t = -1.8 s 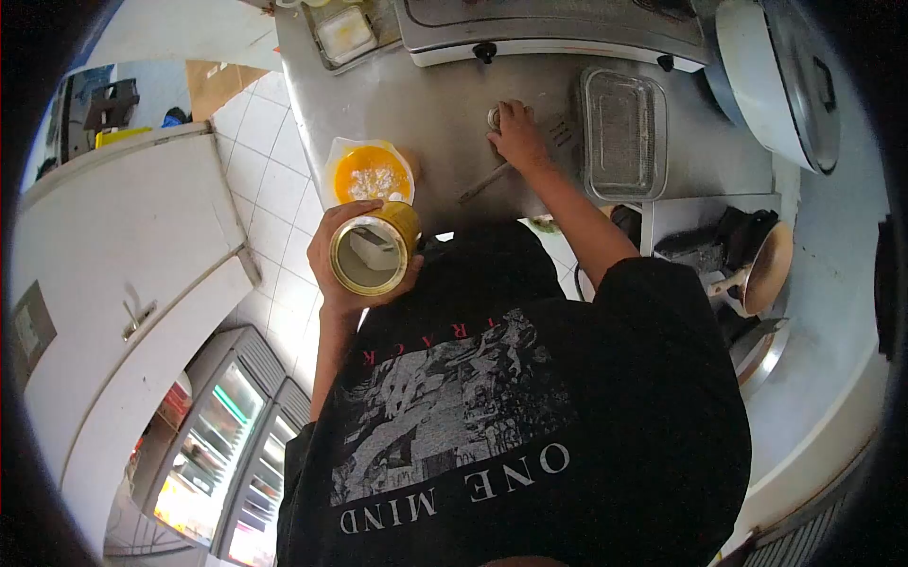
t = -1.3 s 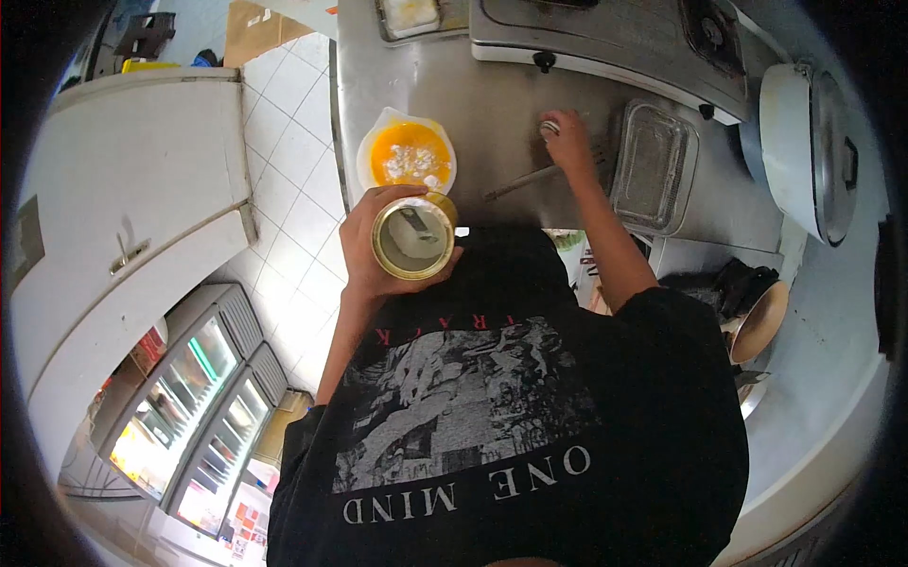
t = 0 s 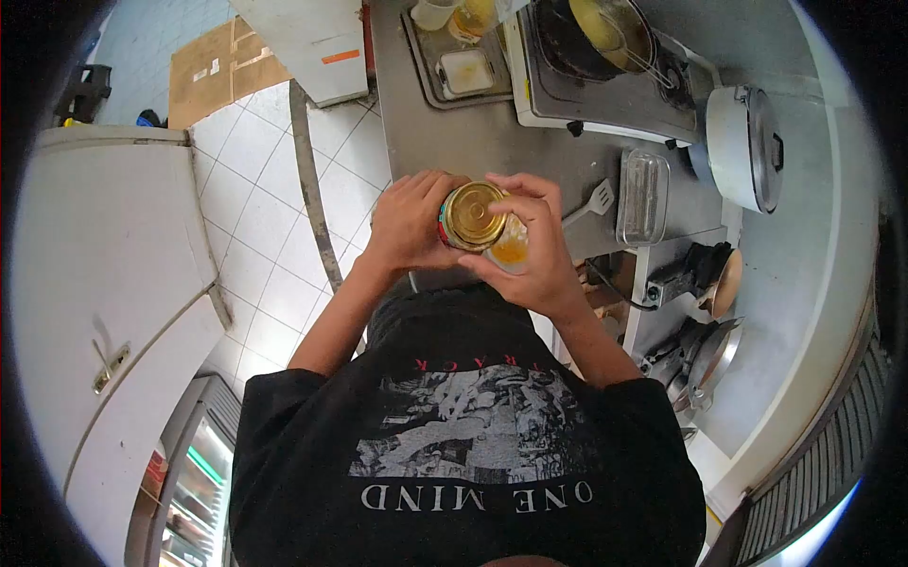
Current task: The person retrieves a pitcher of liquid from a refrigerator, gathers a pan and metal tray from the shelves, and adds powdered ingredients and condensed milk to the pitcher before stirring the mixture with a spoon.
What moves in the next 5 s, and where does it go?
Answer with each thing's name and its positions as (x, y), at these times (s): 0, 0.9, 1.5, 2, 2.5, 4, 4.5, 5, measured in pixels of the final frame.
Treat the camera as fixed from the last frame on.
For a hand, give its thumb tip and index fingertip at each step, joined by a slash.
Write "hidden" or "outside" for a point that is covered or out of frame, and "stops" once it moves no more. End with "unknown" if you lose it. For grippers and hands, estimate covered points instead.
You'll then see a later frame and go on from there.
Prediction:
small tin can of powder: (457, 218) (443, 23) (440, 38) (454, 32) stops
round gold can lid: (477, 211) (464, 10) (454, 20) (463, 23) stops
slotted metal spatula: (585, 208) (585, 208) (585, 208) (585, 208) (585, 208) (553, 231) (571, 220) (572, 217)
clear plastic pitcher of orange mixture: (508, 248) (508, 248) (508, 248) (508, 248) (508, 248) (515, 233) stops
left hand: (476, 251)/(464, 184) (385, 191)/(365, 168) (362, 262)/(350, 250) (364, 251)/(357, 236) (389, 339)/(380, 326) (500, 236)/(492, 210) (493, 232)/(493, 209) (491, 233)/(489, 209)
right hand: (471, 262)/(490, 187) (444, 29)/outside (436, 35)/(457, 3) (503, 57)/(510, 53) (585, 243)/(582, 225) (592, 206)/(576, 194) (604, 200)/(592, 188) (601, 195)/(589, 193)

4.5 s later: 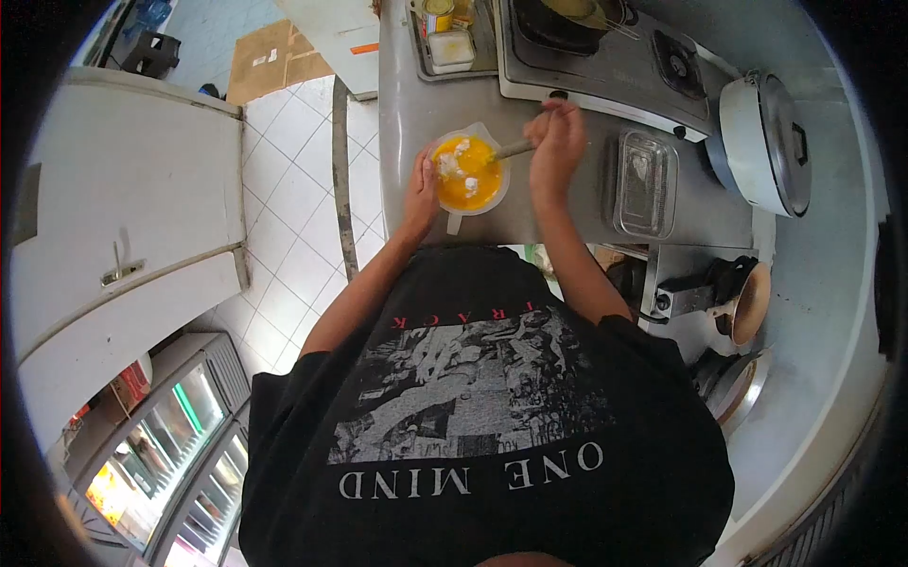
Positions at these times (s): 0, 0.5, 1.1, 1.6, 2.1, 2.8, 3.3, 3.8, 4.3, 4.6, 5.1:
slotted metal spatula: (511, 150) (514, 148) (490, 167) (489, 168) (492, 167) (525, 146) (519, 153) (511, 158) (521, 145) (495, 165) (506, 157)
right hand: (535, 119)/(521, 108) (533, 117)/(519, 114) (508, 131)/(499, 129) (517, 129)/(508, 124) (518, 130)/(512, 130) (552, 117)/(546, 122) (558, 119)/(553, 129) (542, 122)/(540, 126) (532, 122)/(527, 125) (527, 121)/(524, 132) (536, 115)/(534, 115)

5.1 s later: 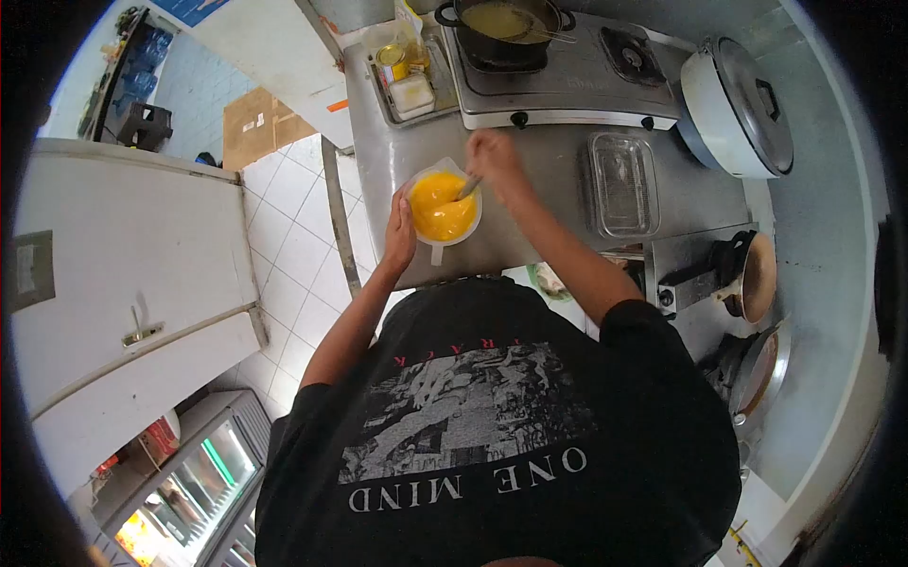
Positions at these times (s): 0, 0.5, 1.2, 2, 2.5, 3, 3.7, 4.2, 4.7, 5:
slotted metal spatula: (468, 187) (478, 174) (467, 188) (467, 180) (474, 169) (480, 164) (460, 189) (479, 165) stops
left hand: (405, 197)/(414, 181) (406, 197)/(415, 181) (427, 230)/(433, 256) (410, 207)/(403, 233) stops
right hand: (486, 142)/(483, 143) (495, 133)/(491, 139) (491, 152)/(483, 156) (489, 144)/(486, 150) (502, 134)/(494, 139) (508, 125)/(500, 131) (487, 145)/(480, 151) (510, 127)/(501, 136) (498, 119)/(493, 128) (507, 123)/(504, 131)

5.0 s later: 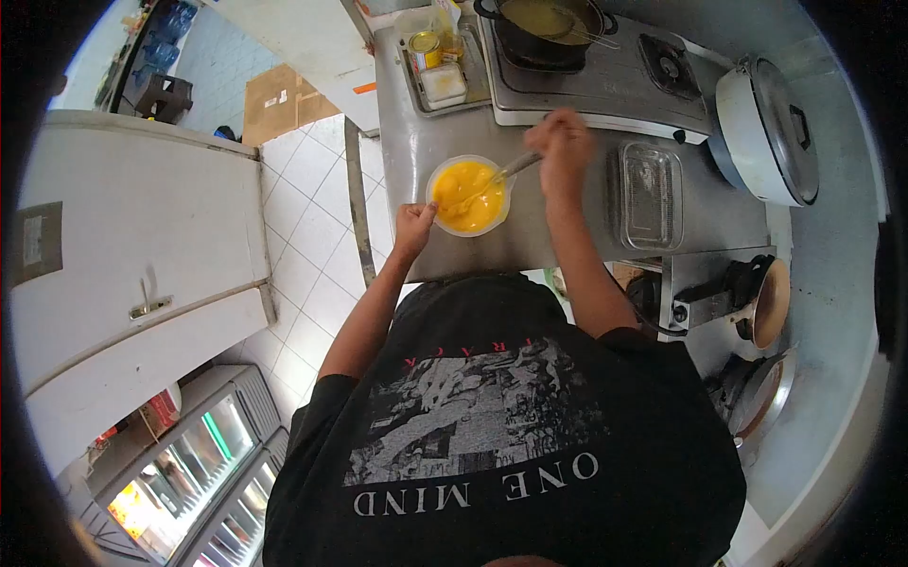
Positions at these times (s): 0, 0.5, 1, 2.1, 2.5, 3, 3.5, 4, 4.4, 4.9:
slotted metal spatula: (514, 167) (495, 173) (486, 185) (491, 183) (512, 165) (487, 188) (490, 177) (484, 178) (536, 153) (539, 155)
left hand: (434, 202)/(423, 227) (436, 201)/(426, 227) (437, 201)/(427, 228) (438, 202)/(429, 228) (438, 200)/(431, 227) (439, 201)/(430, 227) (441, 201)/(430, 227) (442, 202)/(438, 224) stops
right hand: (546, 127)/(543, 135) (514, 128)/(510, 138) (502, 149)/(494, 154) (510, 144)/(504, 151) (543, 126)/(538, 133) (513, 138)/(507, 147) (518, 139)/(507, 147) (594, 116)/(599, 139) (667, 125)/(670, 133) (660, 131)/(662, 135)

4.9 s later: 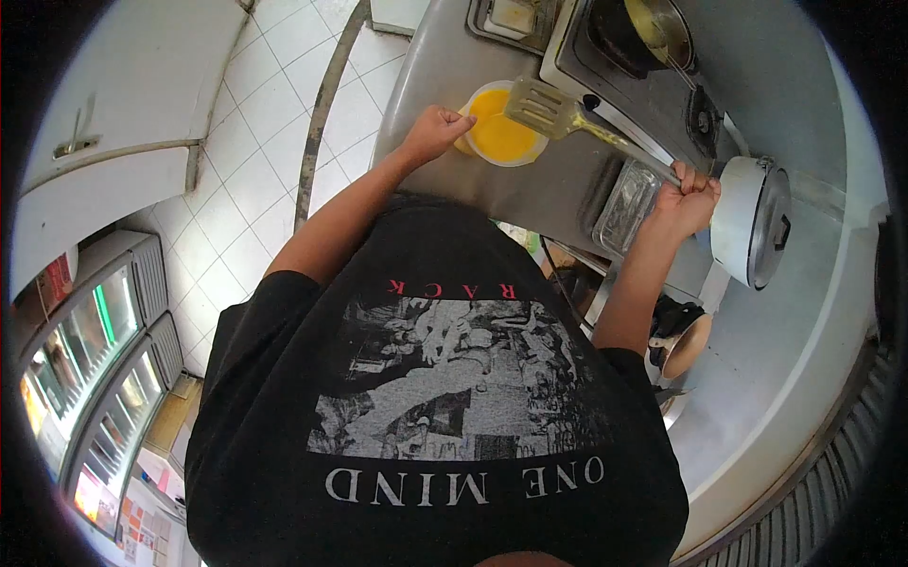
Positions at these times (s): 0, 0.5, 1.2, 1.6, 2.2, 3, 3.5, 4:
slotted metal spatula: (593, 129) (565, 130) (545, 122) (565, 122) (572, 118) (542, 132) (546, 132) (585, 133)
right hand: (708, 178)/(710, 182) (662, 120)/(660, 132) (594, 103)/(585, 101) (614, 110)/(607, 110) (624, 106)/(619, 103) (586, 119)/(577, 121) (595, 122)/(588, 118) (637, 117)/(633, 112)

